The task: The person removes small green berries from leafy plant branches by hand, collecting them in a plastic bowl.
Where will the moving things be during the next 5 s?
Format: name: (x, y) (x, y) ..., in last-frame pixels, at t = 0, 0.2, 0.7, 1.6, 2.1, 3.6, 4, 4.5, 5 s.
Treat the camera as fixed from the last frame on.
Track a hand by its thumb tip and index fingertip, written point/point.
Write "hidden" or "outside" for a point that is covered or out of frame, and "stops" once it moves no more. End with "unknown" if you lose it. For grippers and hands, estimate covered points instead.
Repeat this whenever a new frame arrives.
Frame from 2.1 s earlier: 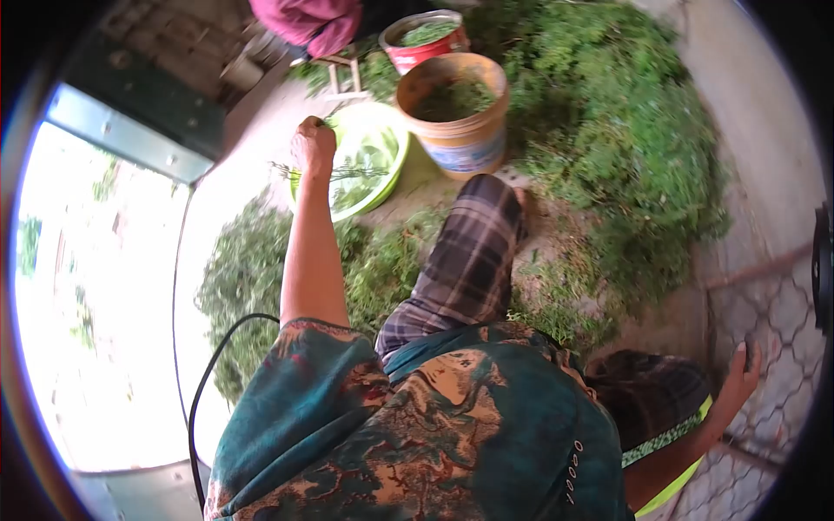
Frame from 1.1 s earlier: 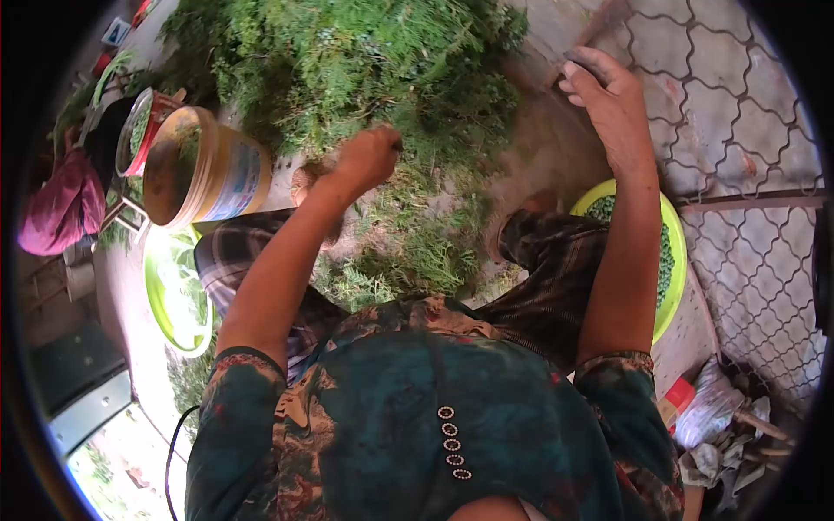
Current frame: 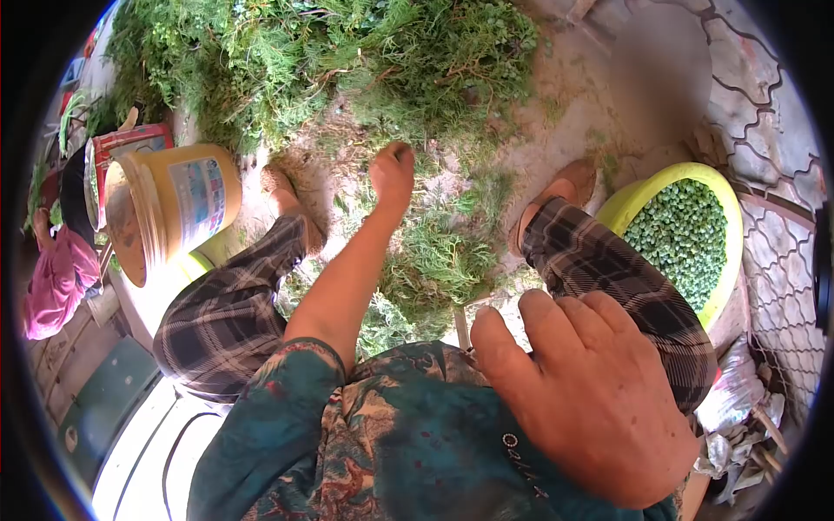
leafy cypress branch with berries: hidden hidden hidden (478, 48) outside (74, 250) (86, 257) (85, 253) (127, 251)
left hand: (411, 152)/(409, 151) (392, 133)/(391, 134) (427, 145)/(424, 141) (479, 57)/(470, 44) outside (43, 219)/(45, 182) (102, 221)/(92, 160) (50, 247)/(60, 195) (92, 207)/(96, 195)
right hand: (529, 370)/(500, 325) (516, 359)/(493, 312) (527, 397)/(500, 343) (560, 395)/(567, 361) (603, 318)/(610, 292) unknown

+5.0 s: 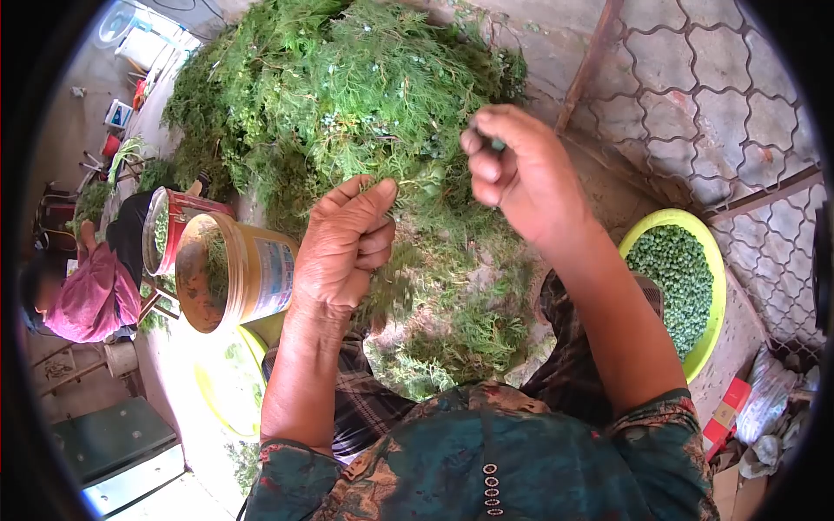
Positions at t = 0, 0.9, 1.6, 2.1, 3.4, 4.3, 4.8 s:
leafy cypress branch with berries: (397, 215) (374, 242) (400, 234) (415, 218) (382, 189) (348, 169) (348, 167)
left hand: (388, 188)/(380, 186) (335, 170)/(341, 181) (342, 159)/(409, 170) (405, 195)/(414, 196) (276, 150)/(344, 143) (349, 161)/(366, 156) (345, 171)/(365, 158)
right hand: (491, 105)/(483, 117) (494, 109)/(490, 137) (411, 209)/(411, 196) (451, 130)/(460, 119) (406, 203)/(426, 224) (408, 192)/(409, 180) (403, 194)/(409, 188)

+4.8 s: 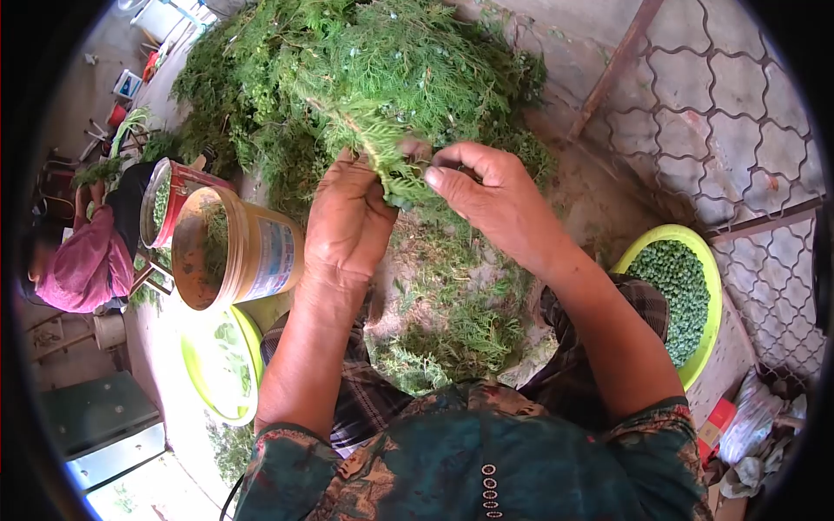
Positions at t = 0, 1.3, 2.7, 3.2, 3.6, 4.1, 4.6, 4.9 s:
leafy cypress branch with berries: (375, 146) (380, 155) (380, 154) (368, 135) (394, 139) (342, 136) (391, 139) (391, 144)
handful of green berries: hidden hidden (458, 220) (459, 230) (439, 221) (449, 218) hidden hidden
left hand: (371, 149)/(392, 139) (365, 158)/(380, 148) (353, 139)/(369, 131) (347, 139)/(344, 134) (397, 151)/(380, 145) (345, 137)/(336, 138) (381, 149)/(378, 146) (379, 149)/(380, 146)
right hand: (432, 178)/(435, 174) (411, 186)/(415, 202) (422, 189)/(430, 206) (428, 184)/(439, 218) (413, 166)/(422, 200) (438, 184)/(429, 207) (417, 187)/(414, 193) (424, 181)/(416, 180)

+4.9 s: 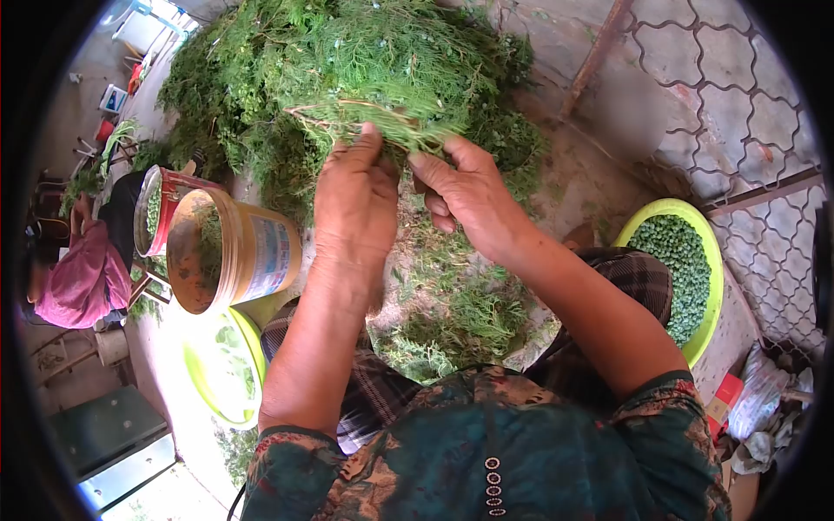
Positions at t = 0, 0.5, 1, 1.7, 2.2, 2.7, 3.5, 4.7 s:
leafy cypress branch with berries: (380, 122) (378, 134) (382, 133) (380, 138) (347, 150) (369, 133) (365, 153) (339, 171)
left hand: (368, 129)/(369, 126) (372, 140)/(384, 132) (372, 144)/(378, 141) (361, 135)/(369, 134) (314, 111)/(320, 110) (358, 110)/(361, 106) (364, 125)/(368, 127) (313, 127)/(321, 146)
right hand: (416, 157)/(408, 158) (407, 186)/(408, 157) (403, 178)/(407, 158) (464, 137)/(436, 162) (688, 266)/(694, 259) (468, 171)/(477, 158) (404, 144)/(409, 134) (442, 139)/(432, 150)

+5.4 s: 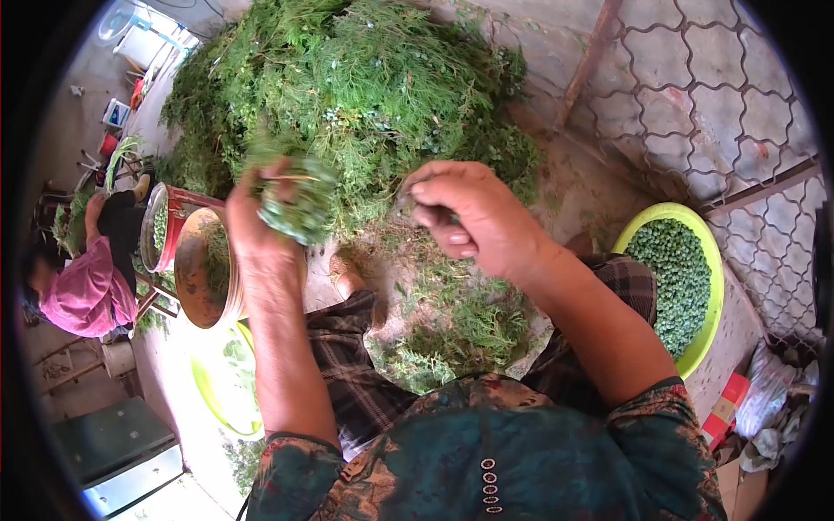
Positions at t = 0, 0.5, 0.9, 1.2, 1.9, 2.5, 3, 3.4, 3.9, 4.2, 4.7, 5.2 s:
leafy cypress branch with berries: (297, 189) (400, 174) (405, 167) (370, 179) (363, 195) (357, 199) (364, 196) (365, 200) (314, 188) (370, 170) (401, 174) (396, 193)
handful of green berries: hidden (447, 206) (450, 199) (458, 197) hidden hidden (434, 214) (445, 216) (458, 217) (633, 184) hidden hidden
left hand: (255, 161)/(267, 159) (425, 183)/(411, 162) (430, 187)/(428, 174) (397, 163)/(392, 160) (347, 145)/(364, 155) (334, 143)/(343, 160) (348, 144)/(354, 160) (354, 148)/(366, 171) (299, 143)/(310, 157) (354, 142)/(356, 144) (397, 150)/(391, 150) (403, 158)/(400, 152)
right hand: (420, 186)/(413, 197) (453, 142)/(420, 195) (455, 140)/(432, 185) (439, 158)/(432, 192) (409, 209)/(408, 211) (410, 219)/(408, 212) (414, 180)/(416, 195) (383, 220)/(408, 214) (452, 181)/(428, 212) (640, 135)/(609, 132) (664, 224)/(660, 220) (431, 231)/(426, 190)

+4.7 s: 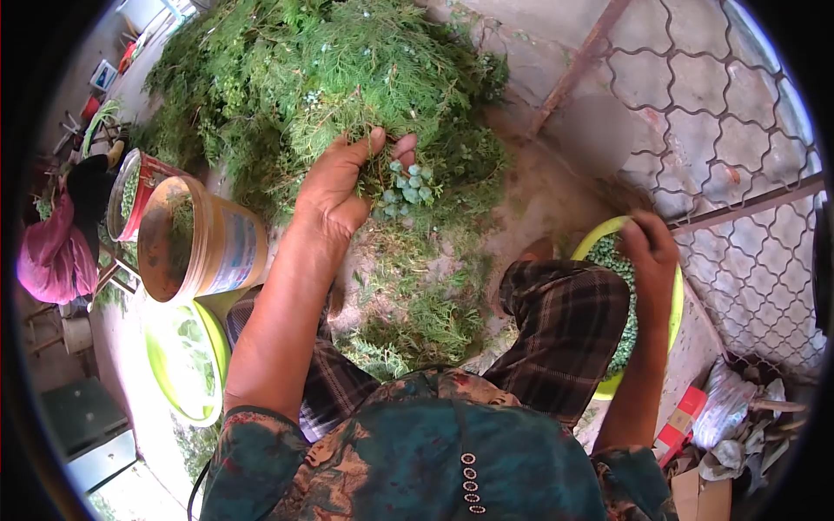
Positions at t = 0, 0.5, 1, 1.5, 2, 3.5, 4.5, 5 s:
leafy cypress branch with berries: (378, 154) (372, 168) (367, 162) (361, 163) (401, 176) (302, 143) (409, 163) (377, 162)
left hand: (378, 129)/(371, 129) (384, 135)/(379, 133) (397, 142)/(388, 147) (361, 123)/(357, 132) (398, 123)/(401, 137) (303, 103)/(317, 102) (398, 132)/(402, 134) (370, 126)/(381, 137)
right hand: (627, 224)/(624, 221) (402, 207)/(402, 167) (415, 191)/(412, 165) (667, 222)/(673, 210) (442, 203)/(461, 179) (467, 194)/(437, 212) (474, 220)/(478, 209) (399, 176)/(399, 193)

